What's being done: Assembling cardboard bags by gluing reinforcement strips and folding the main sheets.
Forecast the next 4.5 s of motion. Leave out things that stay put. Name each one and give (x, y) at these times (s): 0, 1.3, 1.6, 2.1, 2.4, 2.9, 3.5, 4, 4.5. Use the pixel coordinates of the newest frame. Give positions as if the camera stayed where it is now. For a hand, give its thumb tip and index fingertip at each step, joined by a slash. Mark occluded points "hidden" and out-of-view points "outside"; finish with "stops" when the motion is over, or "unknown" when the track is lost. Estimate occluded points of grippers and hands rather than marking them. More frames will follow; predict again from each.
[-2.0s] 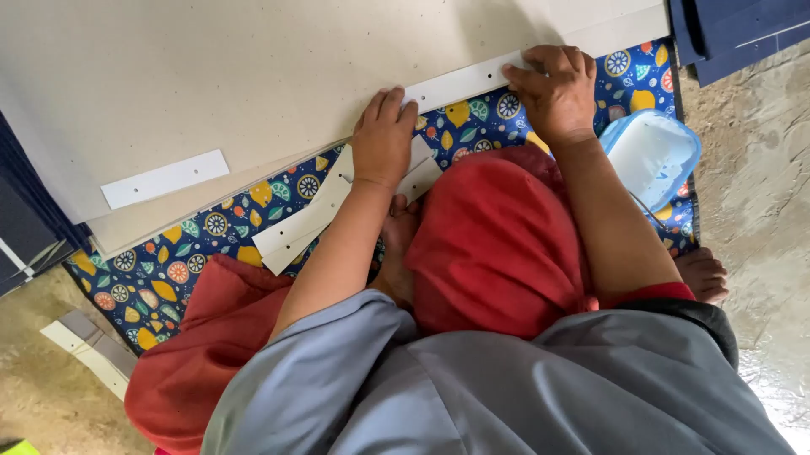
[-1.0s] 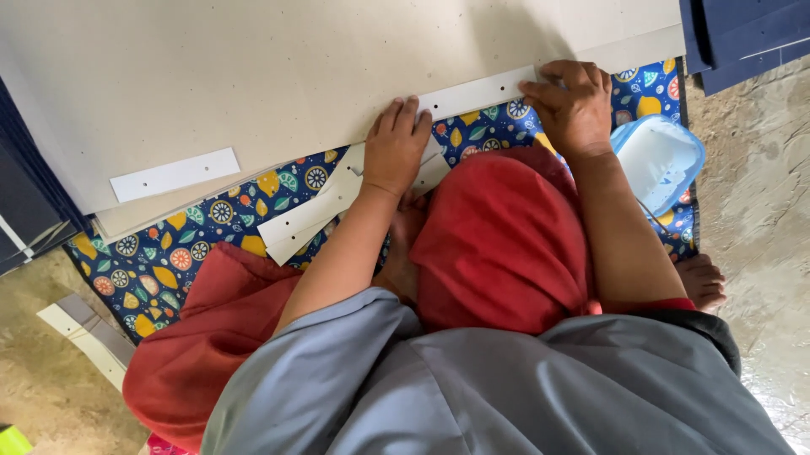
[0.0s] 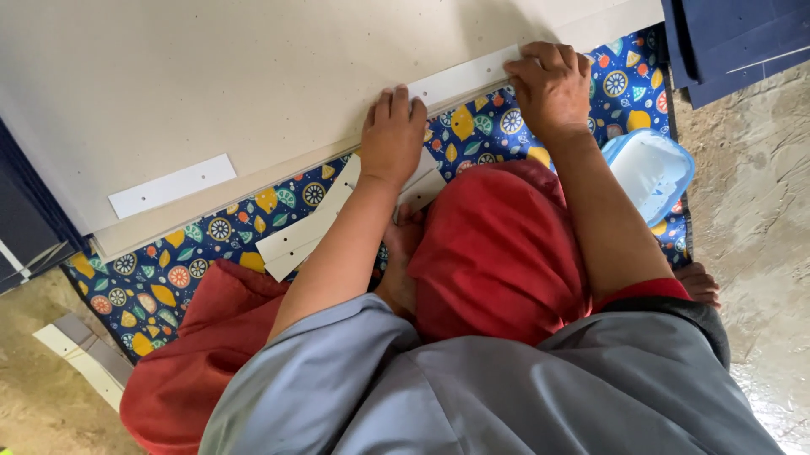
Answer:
navy POLO cardboard bag sheet: (291, 82) (291, 82) (291, 82) (291, 82) (291, 82) (313, 66) (386, 29) (245, 16) (271, 18)
white reinforcement strip with holes: (458, 80) (446, 69) (441, 69) (439, 66) (439, 66) (439, 66) (439, 66) hidden hidden
left hand: (421, 120)/(415, 100) (406, 112)/(412, 80) (402, 112)/(407, 78) (400, 114)/(406, 75) (401, 109)/(404, 75) (392, 117)/(394, 79) (402, 120)/(403, 83) (421, 108)/(415, 57) (433, 105)/(417, 49)
right hand: (513, 73)/(511, 65) (492, 76)/(481, 51) (482, 69)/(491, 64) (456, 92)/(443, 45) (449, 88)/(443, 45) (570, 2)/outside outside (438, 91)/(445, 82) (442, 69)/(461, 8)

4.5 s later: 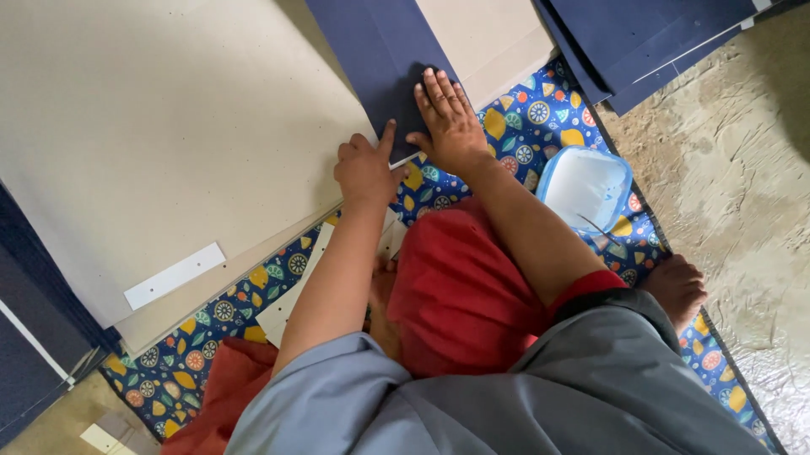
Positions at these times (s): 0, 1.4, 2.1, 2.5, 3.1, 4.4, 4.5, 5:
navy POLO cardboard bag sheet: (228, 120) (196, 259) (200, 436) outside outside outside outside outside
left hand: (406, 165)/(387, 121) (388, 277)/(363, 248) (214, 436)/(226, 421) outside outside outside outside outside
right hand: (409, 135)/(419, 85) (408, 259)/(419, 236) (340, 417)/(339, 401) (299, 428)/(263, 401) (280, 427)/(265, 416) outside/(256, 449) (269, 438)/(266, 439) outside

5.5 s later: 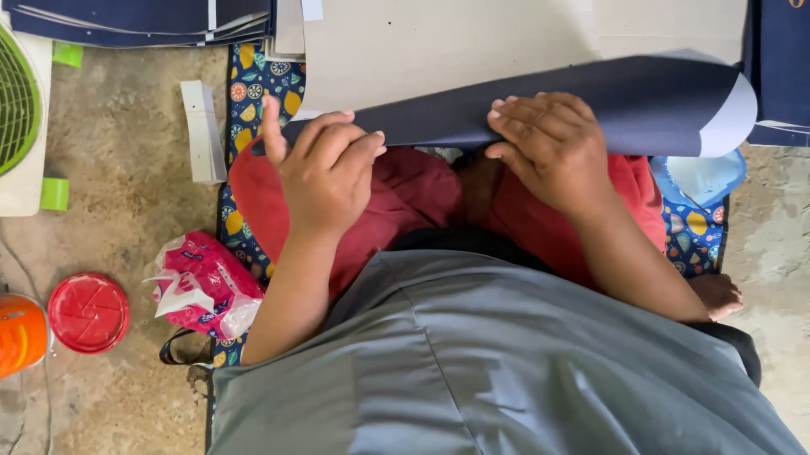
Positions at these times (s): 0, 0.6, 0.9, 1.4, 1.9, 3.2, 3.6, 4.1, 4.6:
navy POLO cardboard bag sheet: (506, 76) (489, 72) (483, 68) (482, 75) (485, 75) (481, 71) (467, 67) stops
left hand: (377, 131)/(381, 137) (405, 144)/(407, 119) (456, 141)/(448, 139) (446, 143)/(439, 140) (505, 144)/(500, 133) (482, 132)/(478, 139) (464, 132)/(462, 139) (491, 130)/(483, 140) (475, 142)/(469, 146)
right hand: (482, 144)/(488, 113) (473, 142)/(482, 127) (464, 149)/(470, 129) (543, 150)/(554, 117) (538, 146)/(547, 132) (595, 140)/(611, 130) (690, 123)/(712, 128) (593, 139)/(619, 108) (629, 132)/(645, 131)

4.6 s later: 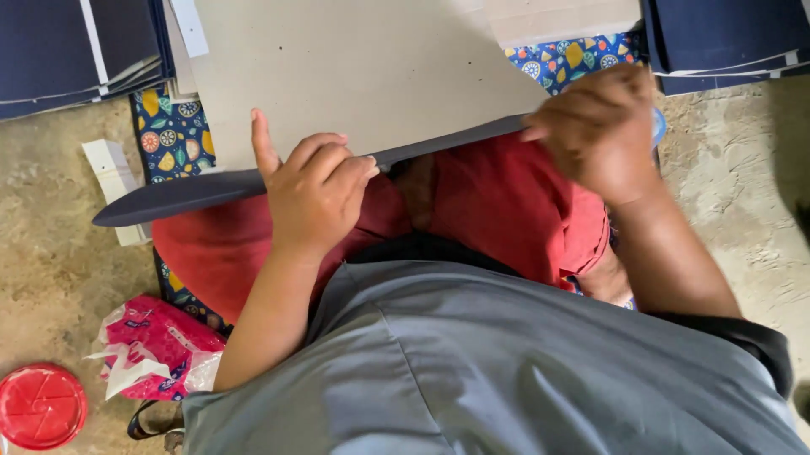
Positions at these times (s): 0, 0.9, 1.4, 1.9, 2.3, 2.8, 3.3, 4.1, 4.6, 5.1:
navy POLO cardboard bag sheet: (348, 88) (310, 96) (325, 73) (337, 70) (415, 31) (473, 74) (266, 61) (301, 56) (364, 88) (350, 133)
white reinforcement strip with holes: hidden hidden hidden hidden (357, 148) (508, 205) (441, 127) hidden hidden hidden
left hand: (372, 158)/(368, 163) (363, 154)/(358, 162) (304, 175)/(295, 183) (306, 170)/(292, 185) (479, 222)/(464, 201) (228, 108)/(230, 105) (234, 200)/(190, 190) (180, 165)/(99, 181) (140, 152)/(117, 139) (138, 196)/(109, 179)
right hand: (519, 122)/(532, 119) (419, 138)/(417, 144) (543, 41)/(542, 40) unknown

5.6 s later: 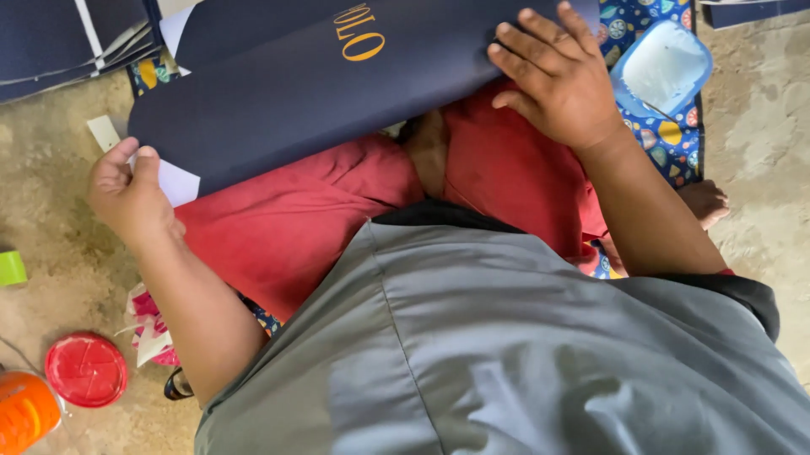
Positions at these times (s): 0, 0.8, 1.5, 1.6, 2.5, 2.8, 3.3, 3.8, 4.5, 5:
navy POLO cardboard bag sheet: (354, 70) (357, 89) (354, 88) (355, 87) (355, 90) (360, 89) (369, 84) (345, 93) (298, 82) (270, 86)
left hand: (145, 156)/(131, 141) (299, 146)/(236, 90) (353, 136)/(343, 107) (353, 137)/(342, 109) (372, 136)/(360, 111) (371, 135)/(361, 111) (365, 132)/(355, 111) (368, 131)/(364, 127) (241, 177)/(223, 159) (176, 215)/(174, 196)
right hand: (488, 98)/(492, 45) (408, 134)/(391, 79) (402, 126)/(388, 88) (403, 126)/(389, 92) (462, 115)/(456, 79) (522, 96)/(521, 73) (618, 69)/(607, 50) (388, 132)/(377, 111) (384, 122)/(378, 122) (395, 109)/(393, 109)

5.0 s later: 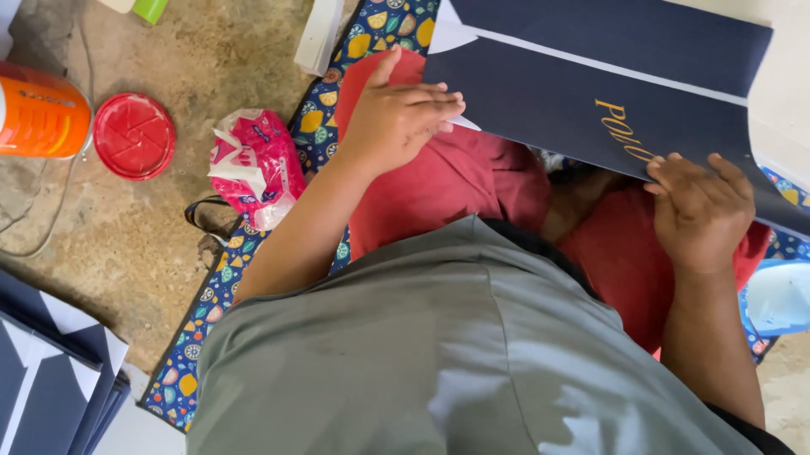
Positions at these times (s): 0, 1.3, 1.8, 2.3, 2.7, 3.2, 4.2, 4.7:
navy POLO cardboard bag sheet: (607, 88) (625, 111) (650, 128) (690, 126) (683, 67) outside outside outside
left hand: (442, 118)/(459, 105) (471, 105)/(475, 118) (478, 109)/(466, 119) (520, 91)/(523, 93) (657, 154)/(606, 112) (548, 39)/outside outside outside
right hand: (653, 170)/(658, 170) (672, 196)/(683, 181) (799, 254)/(802, 260) outside (683, 253)/(682, 256) (708, 148)/(725, 154) outside outside

